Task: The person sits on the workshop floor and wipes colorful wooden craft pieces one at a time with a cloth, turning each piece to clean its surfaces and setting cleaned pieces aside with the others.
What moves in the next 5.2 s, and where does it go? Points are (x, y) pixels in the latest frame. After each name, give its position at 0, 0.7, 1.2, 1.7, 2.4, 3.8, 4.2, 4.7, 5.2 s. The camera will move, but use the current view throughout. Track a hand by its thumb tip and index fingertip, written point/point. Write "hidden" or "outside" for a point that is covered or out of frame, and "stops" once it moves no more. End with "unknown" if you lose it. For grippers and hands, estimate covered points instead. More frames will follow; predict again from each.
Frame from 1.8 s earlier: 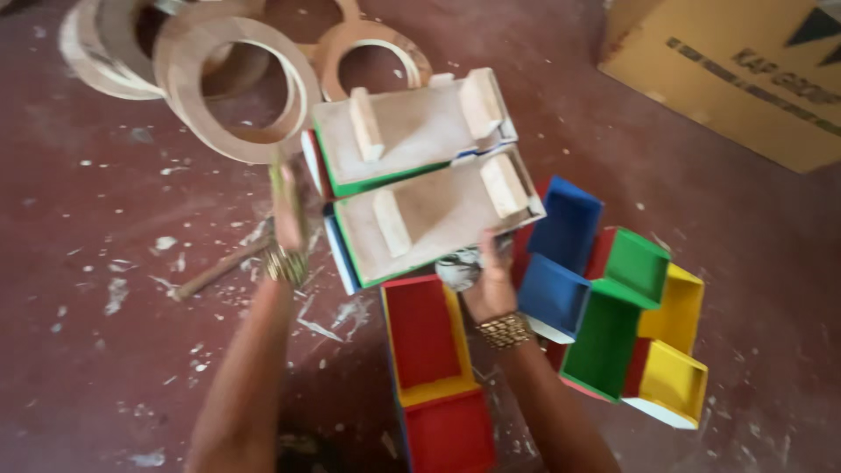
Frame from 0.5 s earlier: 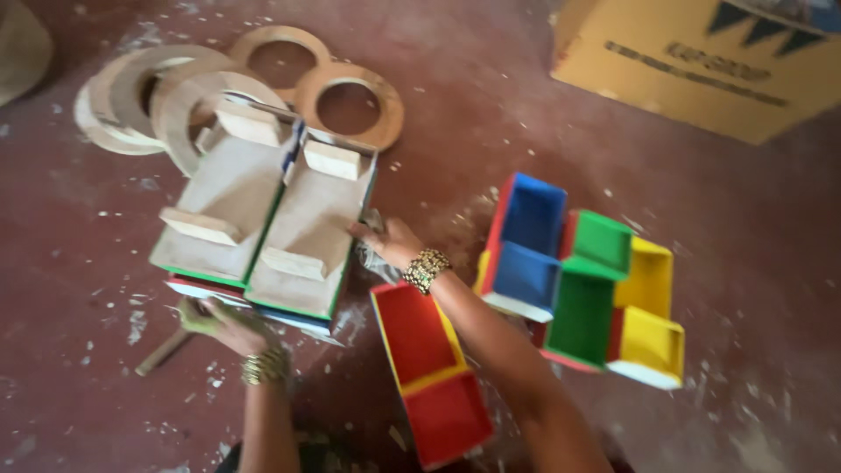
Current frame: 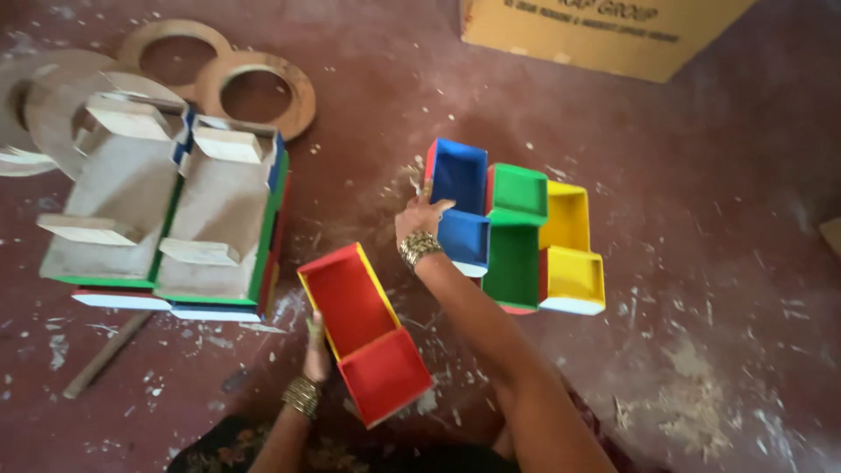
red-topped wooden toy truck with blue sides: (364, 334) (375, 301) (380, 299) (386, 298) (390, 298) (386, 296) (347, 292) (346, 305) (353, 307)
grey wiping cloth: (364, 243) (439, 255) (364, 218) (428, 281) (347, 242) (455, 241) (377, 315) (357, 212) (367, 359)
left hand: (311, 307)/(329, 297) (341, 284)/(331, 280) (345, 286)/(339, 281) (357, 288)/(345, 283) (358, 289)/(362, 280) (369, 288)/(350, 275) (350, 301)/(365, 300) (343, 298)/(361, 300) (338, 305)/(358, 309)
right hand: (403, 228)/(410, 218) (453, 251)/(447, 241) (374, 227)/(362, 186) (421, 283)/(438, 282) (354, 289)/(324, 264) (487, 228)/(468, 226) (382, 348)/(387, 340) (370, 214)/(382, 210) (364, 413)/(365, 412)

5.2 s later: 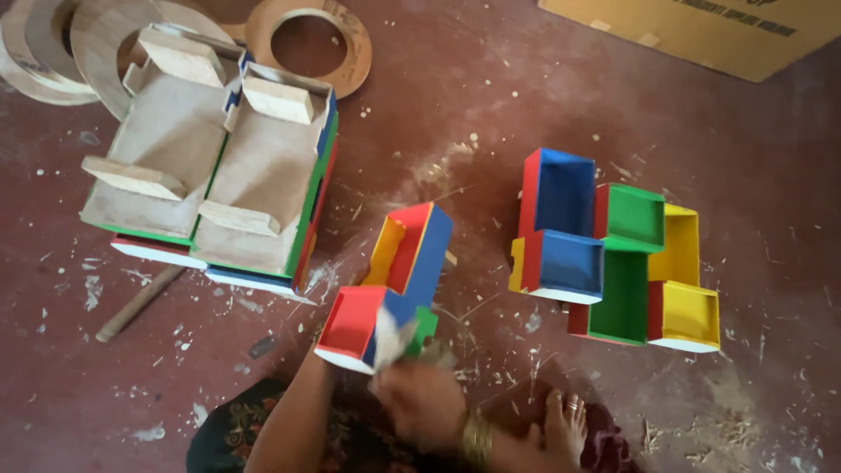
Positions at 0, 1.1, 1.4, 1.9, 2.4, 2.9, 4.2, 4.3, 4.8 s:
red-topped wooden toy truck with blue sides: (389, 285) (389, 284) (392, 283) (394, 286) (390, 288) (417, 286) (418, 273) stops
grey wiping cloth: (398, 342) (462, 284) (489, 306) (391, 378) (445, 217) hidden (450, 303) (417, 313) (467, 320)
left hand: (371, 278)/(388, 284) (371, 271)/(391, 281) (370, 271)/(392, 282) (367, 273)/(389, 285) (366, 270)/(390, 284) (381, 259)/(405, 275) (389, 265)/(389, 260) (387, 265)/(385, 264) (390, 262)/(380, 257)
right hand: (390, 397)/(391, 395) (459, 303)/(473, 288) (517, 274)/(498, 264) (389, 382)/(391, 375) (451, 213)/(457, 200) (463, 307)/(473, 299) (453, 316)/(442, 305) (426, 329)/(412, 317) (465, 331)/(459, 333)

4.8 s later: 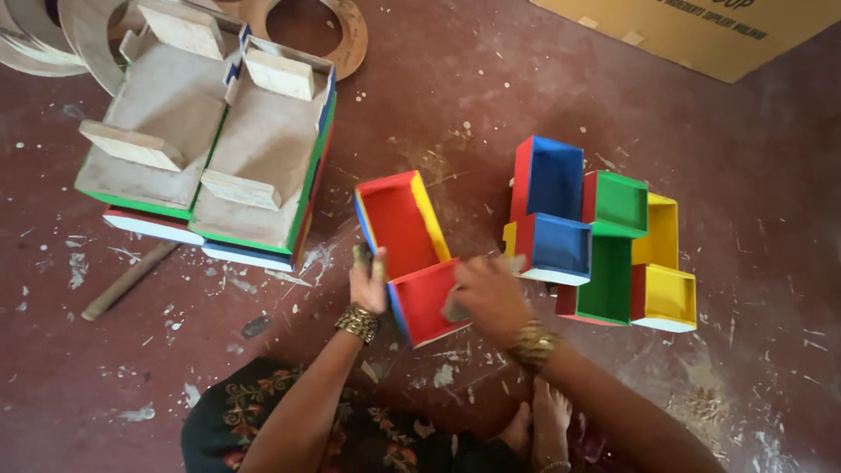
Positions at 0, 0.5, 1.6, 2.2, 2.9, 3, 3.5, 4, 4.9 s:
red-topped wooden toy truck with blue sides: (413, 258) (420, 261) (457, 266) (459, 248) (458, 266) (456, 257) (469, 264) stops
grey wiping cloth: (460, 302) (486, 283) (447, 192) (443, 309) (408, 200) (402, 202) (402, 237) (399, 231) (372, 383)
left hand: (382, 248)/(371, 244) (388, 247)/(372, 239) (432, 272)/(431, 275) (430, 271)/(435, 276) (429, 274)/(432, 264) (427, 279)/(433, 278) (428, 265)/(428, 263) (346, 224)/(346, 223) (418, 257)/(414, 268)
right hand: (457, 313)/(452, 315) (487, 298)/(495, 278) (453, 201)/(459, 191) (448, 318)/(455, 309) (416, 227)/(413, 196) (401, 228)/(396, 213) (416, 225)/(413, 223) (415, 261)/(395, 225) (389, 403)/(372, 377)

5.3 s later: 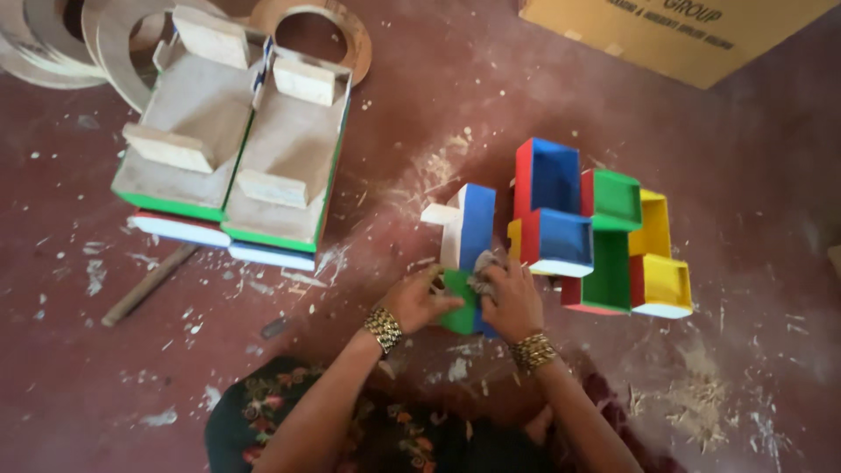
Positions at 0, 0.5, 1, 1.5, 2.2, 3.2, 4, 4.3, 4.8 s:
red-topped wooden toy truck with blue sides: (468, 256) (477, 234) (447, 249) (461, 238) (422, 253) (395, 234) (392, 221) (390, 218) (368, 224)
grey wiping cloth: (486, 271) (462, 295) (550, 271) (409, 265) (440, 214) (440, 256) (391, 292) (415, 312) (445, 234)
left hand: (459, 303)/(446, 274) (450, 332)/(449, 311) (415, 257)/(422, 250) (402, 253)/(407, 262) (421, 267)/(401, 255) (361, 246)/(370, 246) (337, 232)/(355, 232) (328, 227)/(348, 235) (313, 235)/(330, 225)
right hand: (487, 291)/(483, 271) (475, 285)/(472, 273) (571, 255)/(580, 222) (420, 305)/(405, 280) (451, 262)/(431, 231) (442, 294)/(446, 279) (401, 315)/(400, 293) (428, 324)/(418, 309) (430, 257)/(441, 243)

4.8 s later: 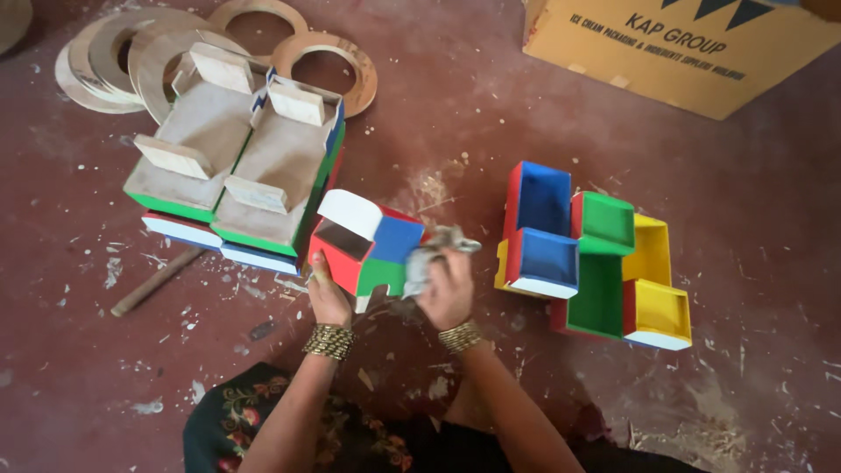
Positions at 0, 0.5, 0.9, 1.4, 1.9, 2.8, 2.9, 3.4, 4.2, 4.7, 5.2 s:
red-topped wooden toy truck with blue sides: (368, 246) (384, 256) (382, 269) (380, 297) (390, 307) (396, 314) (396, 314) (391, 315) (403, 313) (396, 305) (392, 306)
grey wiping cloth: (436, 258) (462, 310) (475, 316) (401, 275) (430, 292) (423, 343) (427, 345) (422, 298) (422, 398) (518, 281) (445, 294)
left hand: (313, 253)/(332, 245) (335, 256)/(330, 240) (320, 255)/(335, 254) (346, 274)/(350, 255) (357, 288)/(362, 264) (360, 290)/(365, 268) (360, 290)/(365, 267) (360, 294)/(367, 267) (368, 298)/(376, 269) (347, 278)/(357, 257) (331, 278)/(334, 255)
right hand: (422, 279)/(432, 265) (474, 305)/(472, 299) (500, 308)/(493, 300) (402, 303)/(397, 276) (423, 329)/(425, 303) (430, 377)/(425, 346) (436, 370)/(427, 346) (432, 321)/(431, 302) (429, 394)/(413, 362) (523, 285)/(541, 270) (419, 334)/(412, 315)

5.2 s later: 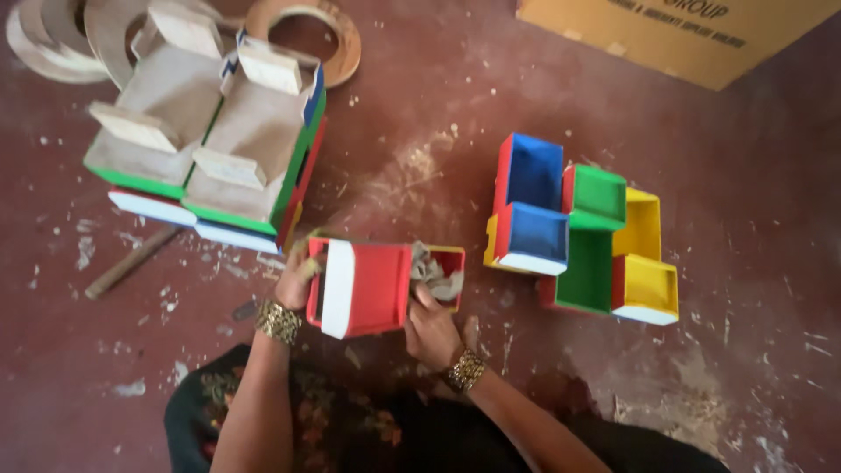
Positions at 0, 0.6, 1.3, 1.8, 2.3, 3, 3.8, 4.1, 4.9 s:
red-topped wooden toy truck with blue sides: (381, 286) (383, 293) (385, 288) (391, 297) (388, 292) (363, 275) (391, 290) (402, 290) (417, 256)
grey wiping cloth: (435, 273) (436, 276) (432, 274) (455, 270) (433, 281) (483, 291) (455, 285) (458, 286) (411, 313)
left hand: (318, 258)/(321, 235) (336, 271)/(344, 249) (342, 264)/(347, 246) (352, 279)/(356, 253) (344, 268)/(348, 256) (296, 262)/(297, 245) (381, 360)/(398, 315) (380, 344)/(385, 293) (408, 346)/(393, 301)
right hand: (408, 314)/(402, 295) (424, 296)/(427, 282) (433, 294)/(436, 278) (436, 299)/(445, 286) (437, 297)/(442, 290) (508, 279)/(483, 271) (466, 275)/(458, 286) (470, 277)/(465, 282) (402, 333)/(410, 308)

